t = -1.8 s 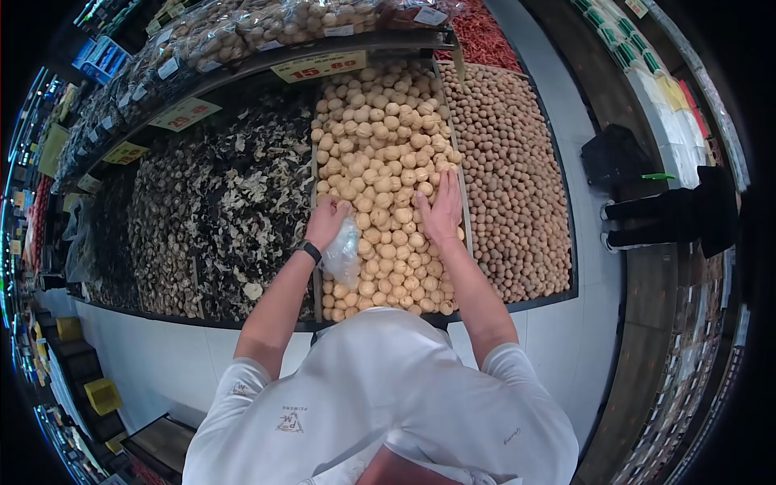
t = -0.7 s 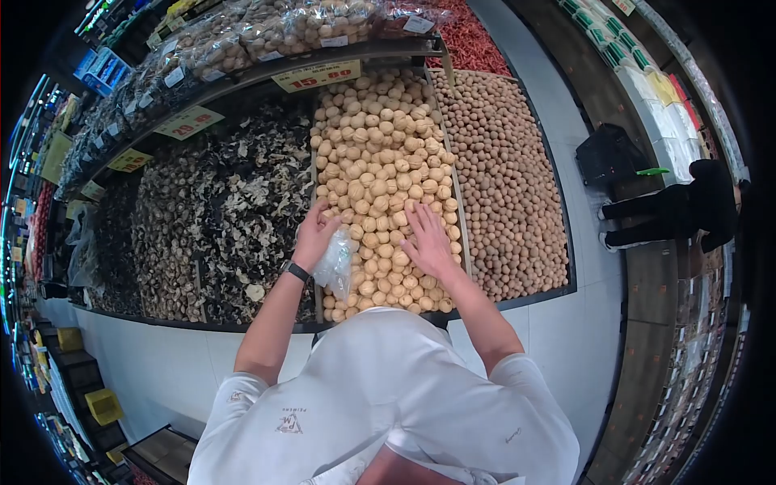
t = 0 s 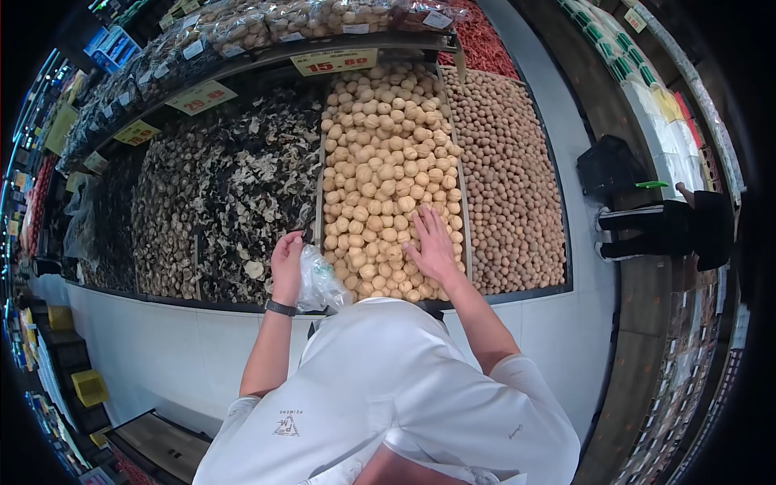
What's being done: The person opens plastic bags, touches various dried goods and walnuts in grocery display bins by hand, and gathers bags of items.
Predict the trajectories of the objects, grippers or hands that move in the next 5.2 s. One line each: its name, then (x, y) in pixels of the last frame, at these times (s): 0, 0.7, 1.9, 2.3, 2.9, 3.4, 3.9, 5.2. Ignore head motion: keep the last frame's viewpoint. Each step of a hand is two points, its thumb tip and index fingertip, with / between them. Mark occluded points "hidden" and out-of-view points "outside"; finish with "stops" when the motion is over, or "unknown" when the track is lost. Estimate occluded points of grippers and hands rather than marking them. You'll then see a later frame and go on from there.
small crumpled clear plastic bag: (319, 280) (301, 303) (295, 301) (278, 302) (269, 306) (252, 338) (178, 369) (98, 357)
left hand: (299, 238)/(303, 234) (279, 262)/(286, 260) (274, 266)/(281, 263) (265, 267)/(271, 263) (267, 282)/(278, 273) (269, 323)/(273, 310) (200, 346)/(205, 337) (113, 359)/(118, 356)
right hand: (408, 244)/(418, 214) (390, 276)/(392, 258) (349, 264)/(351, 244) (344, 273)/(346, 254) (291, 306)/(289, 270) (282, 324)/(270, 304) (214, 368)/(193, 345) (116, 350)/(114, 346)

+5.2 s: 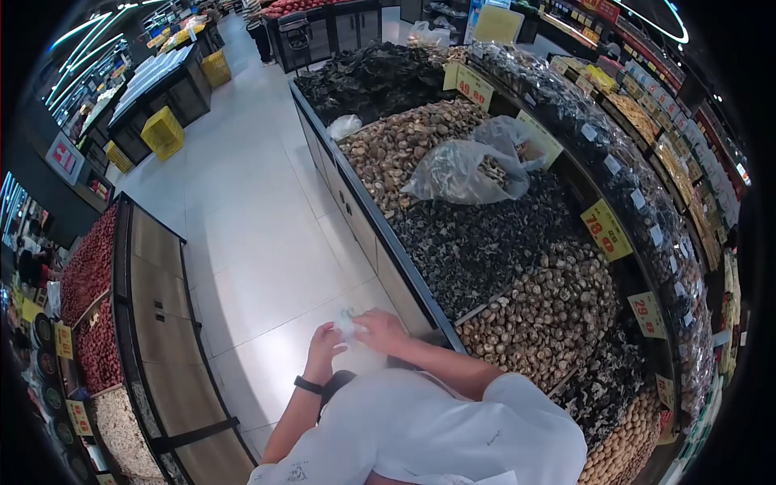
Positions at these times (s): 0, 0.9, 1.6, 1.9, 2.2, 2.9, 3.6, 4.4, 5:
small crumpled clear plastic bag: (352, 337) (305, 174) (328, 111) (335, 112) (337, 114) (332, 116) hidden hidden hidden
left hand: (336, 331)/(336, 325) (311, 200)/(312, 191) (328, 121)/(322, 125) (333, 126)/(330, 126) (334, 128)/(330, 127) (355, 181)/(361, 172) (445, 410)/(457, 411) (553, 483)/(561, 479) (587, 484)/(596, 475)
right hand: (358, 334)/(356, 321) (320, 201)/(324, 203) (367, 205)/(370, 211) (354, 183)/(358, 189) (344, 186)/(350, 192) (364, 275)/(369, 280) (389, 433)/(389, 430) outside outside

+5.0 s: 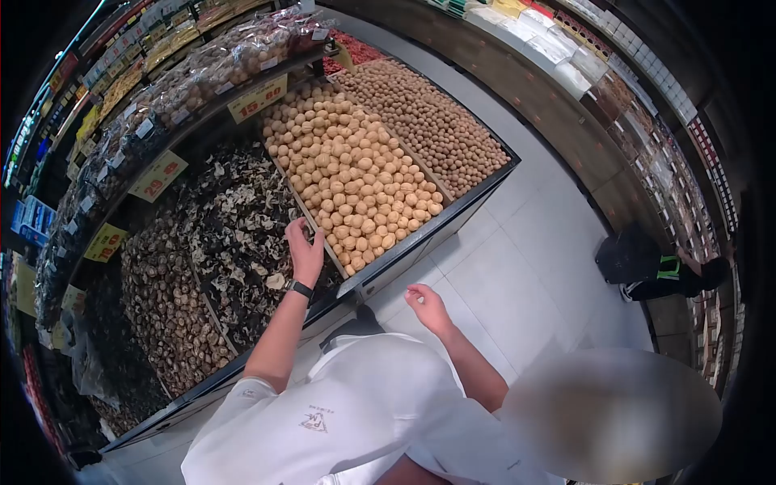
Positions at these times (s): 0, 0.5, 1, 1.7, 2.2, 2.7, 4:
left hand: (319, 229)/(305, 218) (312, 162)/(289, 160) (316, 153)/(292, 156) (332, 128)/(313, 119) (302, 144)/(285, 141) (311, 146)/(295, 148) (317, 144)/(304, 139)
right hand: (408, 295)/(411, 288) (403, 221)/(408, 210) (393, 163)/(401, 142) (360, 138)/(370, 118) (349, 128)/(349, 108) (363, 126)/(371, 109) (354, 115)/(359, 106)

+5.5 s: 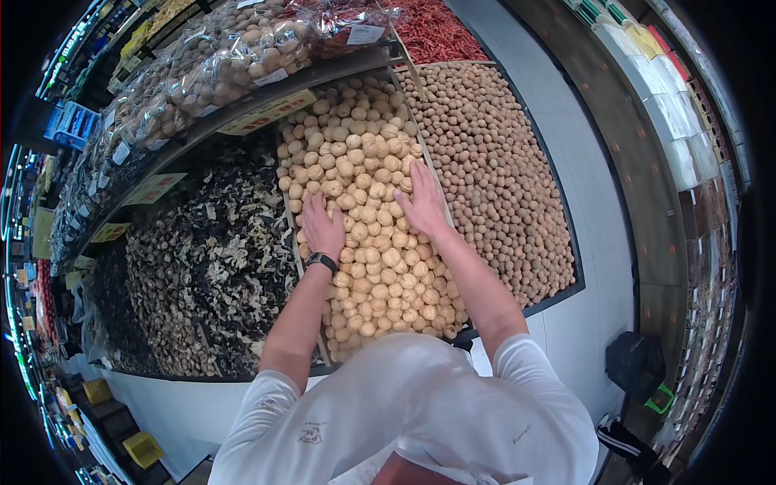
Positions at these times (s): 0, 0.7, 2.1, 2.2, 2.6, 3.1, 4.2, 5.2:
left hand: (336, 208)/(320, 192) (323, 202)/(303, 184) (275, 238)/(278, 229) (285, 258)/(288, 249) (359, 289)/(340, 265) (372, 252)/(362, 223) (405, 252)/(398, 220) outside
right hand: (398, 191)/(415, 164) (387, 197)/(393, 166) (411, 230)/(422, 202) (419, 247)/(431, 220) (426, 291)/(438, 264) (429, 316)/(442, 289) (431, 320)/(440, 297) (428, 321)/(437, 299)

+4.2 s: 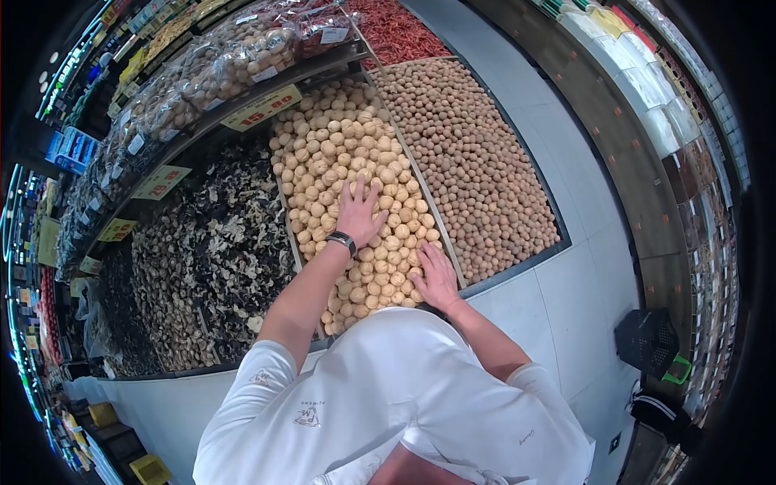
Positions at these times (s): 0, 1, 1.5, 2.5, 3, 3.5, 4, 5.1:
left hand: (384, 212)/(376, 184) (345, 479)/(364, 429) outside (305, 375)/(312, 387) (311, 412)/(317, 412) (264, 442)/(269, 441) (246, 454)/(256, 457) (186, 426)/(188, 426)
right hand: (416, 275)/(422, 252) (413, 277)/(419, 254) (393, 297)/(399, 273) (361, 347)/(361, 327) (345, 379)/(338, 364) (264, 414)/(255, 402) (223, 427)/(217, 417) (117, 361)/(110, 351)

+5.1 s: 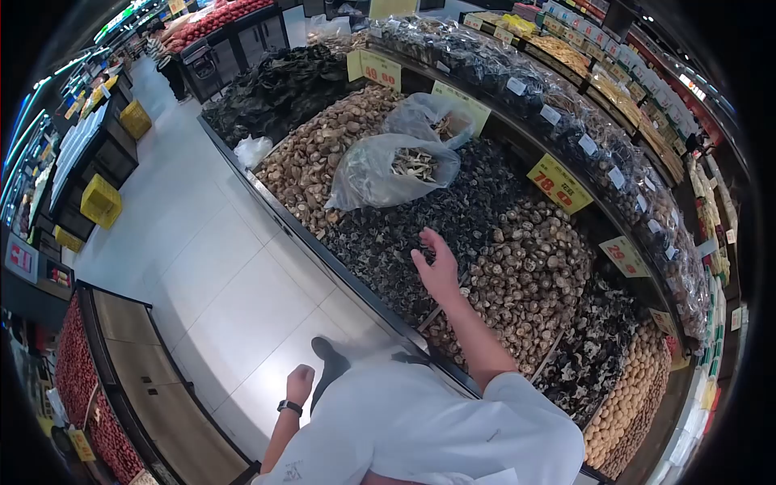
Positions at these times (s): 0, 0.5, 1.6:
clear bag of brown dried mushrooms: (430, 120) (430, 120) (410, 90)
left hand: (311, 370)/(311, 370) (244, 313)/(245, 315) (236, 261)/(237, 264)
right hand: (416, 253)/(427, 229) (432, 142)/(452, 129) (414, 33)/(411, 39)

